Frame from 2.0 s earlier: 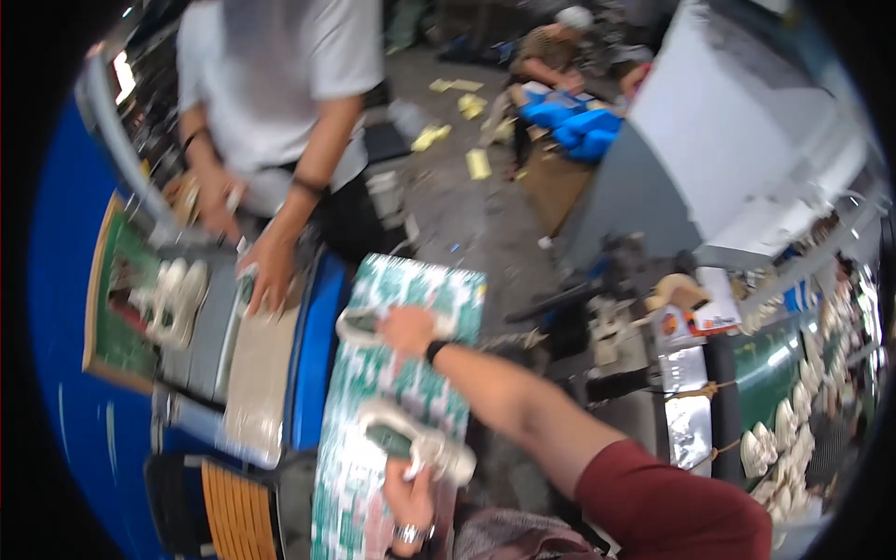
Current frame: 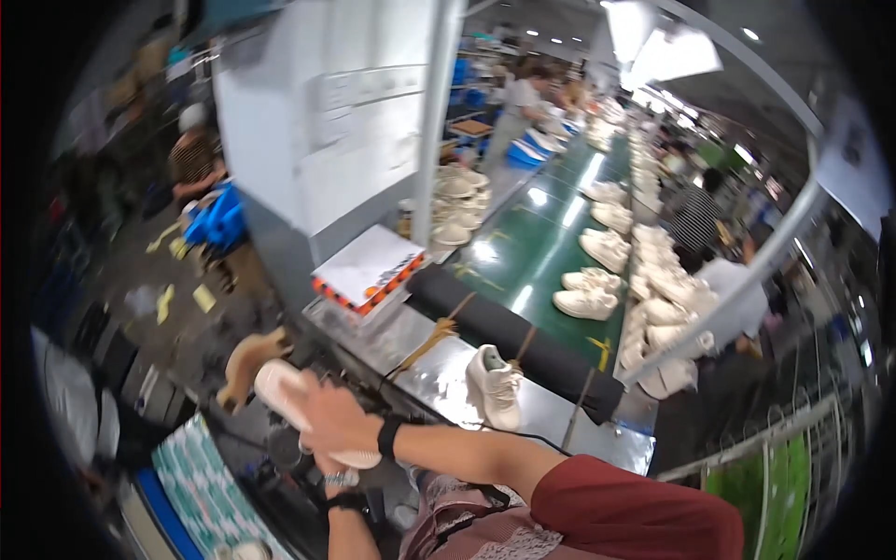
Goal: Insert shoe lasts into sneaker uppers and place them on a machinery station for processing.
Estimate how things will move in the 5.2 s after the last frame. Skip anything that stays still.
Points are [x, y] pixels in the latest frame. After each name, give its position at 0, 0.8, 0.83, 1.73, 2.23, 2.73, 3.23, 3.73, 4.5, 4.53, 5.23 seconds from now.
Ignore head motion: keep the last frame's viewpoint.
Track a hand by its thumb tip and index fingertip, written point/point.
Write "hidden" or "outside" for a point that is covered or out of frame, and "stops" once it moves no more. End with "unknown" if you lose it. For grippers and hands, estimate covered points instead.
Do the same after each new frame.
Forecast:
cream lace-up sneaker: [311, 413] [320, 433] [329, 443] [411, 358] [416, 365] [416, 365] [416, 365] [416, 365] [416, 365] [416, 365] [444, 388]
cream lace-up sneaker: [494, 388] [494, 388] [494, 388] [486, 389] [482, 390] [359, 416] [299, 423] [300, 426] [359, 533] [368, 525] [417, 362]
green plastic shoe last: hidden hidden hidden [497, 383] [546, 415] stops
green plastic shoe last: hidden hidden hidden hidden [470, 376] hidden hidden hidden [272, 455] [286, 436] [565, 390]
left hand: [315, 425]/[330, 406] [307, 457]/[329, 444] [309, 464]/[331, 452] [408, 400]/[389, 379] [494, 393]/[463, 394] [350, 422]/[366, 411] [286, 432]/[304, 401] [322, 461]/[363, 449] [351, 544]/[339, 522] [358, 548]/[343, 523] [445, 396]/[423, 367]
right hand: [309, 434]/[284, 382] [322, 453]/[316, 404] [331, 458]/[328, 406] [507, 393]/[496, 385] [555, 412]/[566, 391] [362, 409]/[359, 359] [283, 431]/[268, 370] [296, 442]/[280, 378] [285, 420]/[277, 439] [282, 413]/[269, 437] [561, 407]/[581, 393]

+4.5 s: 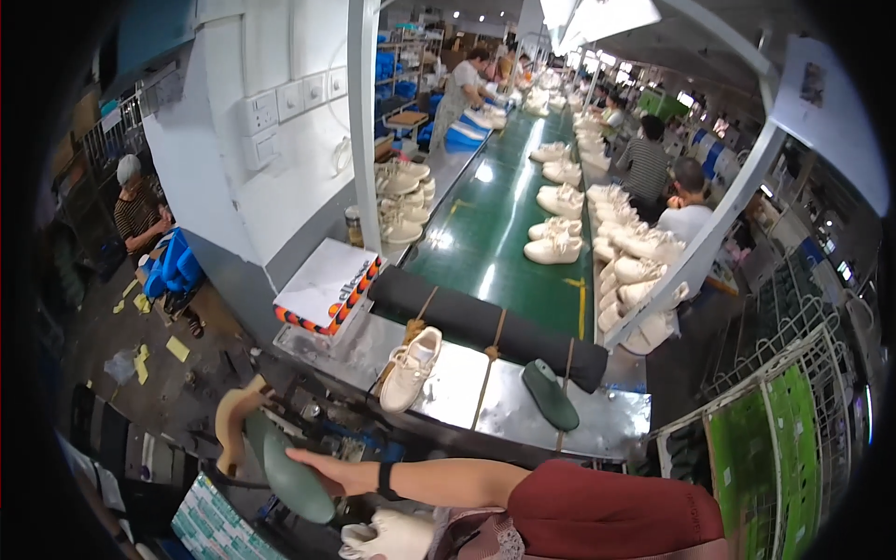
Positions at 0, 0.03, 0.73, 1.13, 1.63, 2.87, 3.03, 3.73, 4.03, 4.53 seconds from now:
cream lace-up sneaker: [410, 368] [410, 368] [449, 381] [497, 349] [560, 285] hidden hidden hidden hidden hidden
cream lace-up sneaker: [389, 536] [397, 527] [423, 355] [488, 312] [570, 262] hidden hidden hidden hidden hidden
green plastic shoe last: [550, 395] [550, 395] [550, 395] [540, 400] [542, 419] outside outside [621, 543] [621, 545] [610, 544]
green plastic shoe last: [293, 472] [303, 452] [571, 366] [551, 395] [522, 394] [601, 539] [605, 525] [626, 526] [618, 531] [612, 532]
left hand: [382, 548]/[367, 527] [390, 550]/[371, 528] [453, 387]/[428, 361] [496, 351]/[491, 318] [514, 381]/[508, 382] [597, 544]/[615, 533] [601, 529]/[624, 517] [613, 530]/[626, 520] [613, 535]/[627, 526] [581, 528]/[599, 522]
right hand: [300, 436]/[294, 456] [296, 430]/[287, 455] [569, 384]/[587, 368] [522, 410]/[531, 380] [533, 432]/[547, 455] [612, 559]/outside [620, 530]/[619, 533] [615, 535]/[613, 542] [609, 537]/[613, 545] [567, 554]/[567, 558]

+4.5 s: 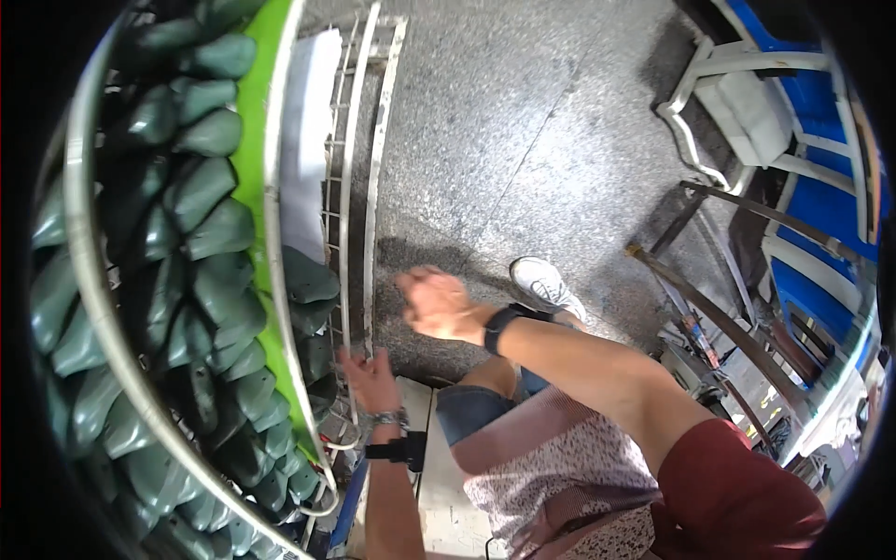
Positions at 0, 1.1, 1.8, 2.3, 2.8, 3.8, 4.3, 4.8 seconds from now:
cream lace-up sneaker: hidden [832, 440] [838, 421] [806, 477] outside outside outside outside
cream lace-up sneaker: hidden [829, 448] [839, 431] [779, 511] outside stops
green plastic shoe last: hidden hidden [861, 424] [826, 471] outside hidden hidden hidden
green plastic shoe last: hidden hidden hidden [783, 556] outside hidden hidden hidden
left hand: [383, 353]/[342, 347] [755, 488]/[760, 477] [837, 406]/[847, 396] [821, 455]/[827, 454] outside [685, 552]/[687, 549] outside outside
right hand: [417, 309]/[413, 290] [517, 456]/[500, 441] [837, 432]/[838, 426] [777, 513]/[767, 520] outside outside outside outside

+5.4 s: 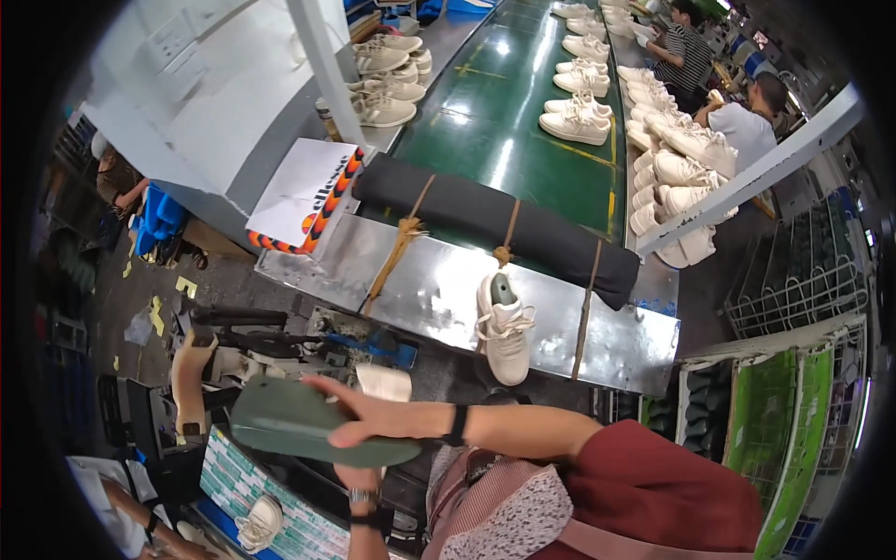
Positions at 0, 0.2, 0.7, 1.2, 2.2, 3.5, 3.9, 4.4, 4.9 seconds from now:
cream lace-up sneaker: [382, 388] [399, 288] [425, 284] [425, 284] [425, 284] [478, 290] [452, 292] [604, 202] [621, 236]
cream lace-up sneaker: [504, 328] [503, 328] [502, 330] [307, 404] [288, 422] [459, 262] [431, 282] [616, 169] [638, 217]
green plastic shoe last: [316, 421] [480, 300] [555, 315] [557, 303] [557, 303] [557, 303] [559, 315] [558, 358] [573, 387]
green plastic shoe last: [503, 291] [496, 291] [482, 291] hidden hidden [592, 277] [591, 315] [568, 328] [571, 349]
left hand: [374, 438]/[355, 428] [412, 334]/[382, 322] [515, 325]/[478, 323] [302, 401]/[324, 367] [295, 415]/[307, 374] [468, 286]/[439, 257] [422, 276]/[401, 258] [570, 189]/[590, 173] [553, 346]/[550, 341]
right hand: [333, 442]/[308, 383] [493, 353]/[511, 281] [559, 320]/[577, 287] [301, 389]/[282, 326] [290, 432]/[243, 377] [577, 315]/[606, 285] [526, 315]/[540, 287] [524, 357]/[522, 346] [550, 374]/[562, 396]

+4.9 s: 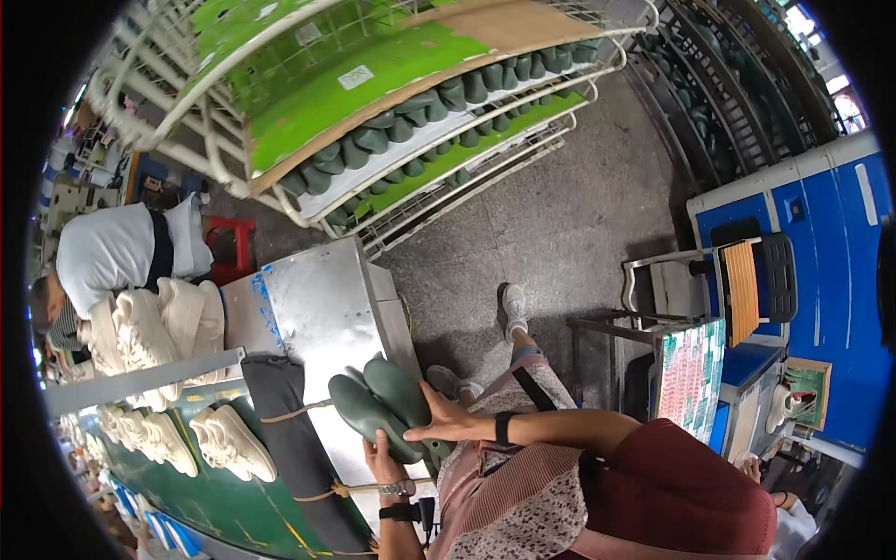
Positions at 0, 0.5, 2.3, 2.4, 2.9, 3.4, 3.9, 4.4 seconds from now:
green plastic shoe last: [402, 396] [453, 247] hidden hidden hidden hidden hidden hidden
green plastic shoe last: [368, 414] [415, 276] [461, 173] stops
left hand: [379, 431]/[376, 421] [430, 284]/[411, 278] [428, 191]/[426, 168] [428, 191]/[425, 168] [433, 188]/[428, 167] [472, 186]/[479, 194] [490, 162]/[508, 166] [500, 166]/[513, 170]
right hand: [407, 439]/[416, 377] [454, 280]/[467, 244] [442, 128]/[440, 111] [438, 129]/[436, 112] [453, 140]/[454, 124] [515, 161]/[508, 165] [524, 186]/[510, 193] [535, 182]/[529, 186]

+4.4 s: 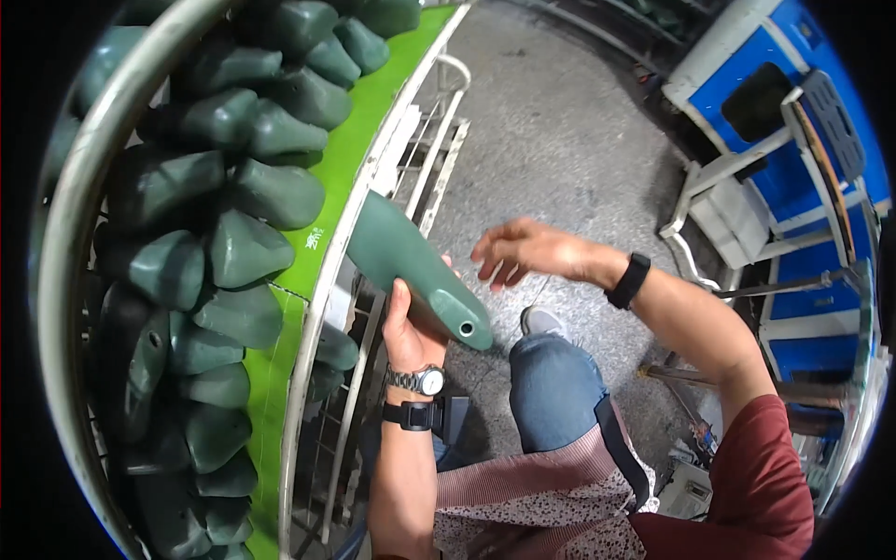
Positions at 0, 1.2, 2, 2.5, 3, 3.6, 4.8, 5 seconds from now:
green plastic shoe last: [416, 272] [359, 326] [344, 332] hidden hidden hidden hidden hidden
left hand: [388, 281]/[422, 255] [349, 338]/[314, 328] [363, 331]/[322, 324] [440, 465]/[394, 421] [707, 450]/[698, 412] unknown
right hand: [487, 249]/[477, 260] [314, 144]/[334, 122] [308, 300]/[308, 277] [510, 371]/[521, 383] [833, 467]/[828, 462] unknown

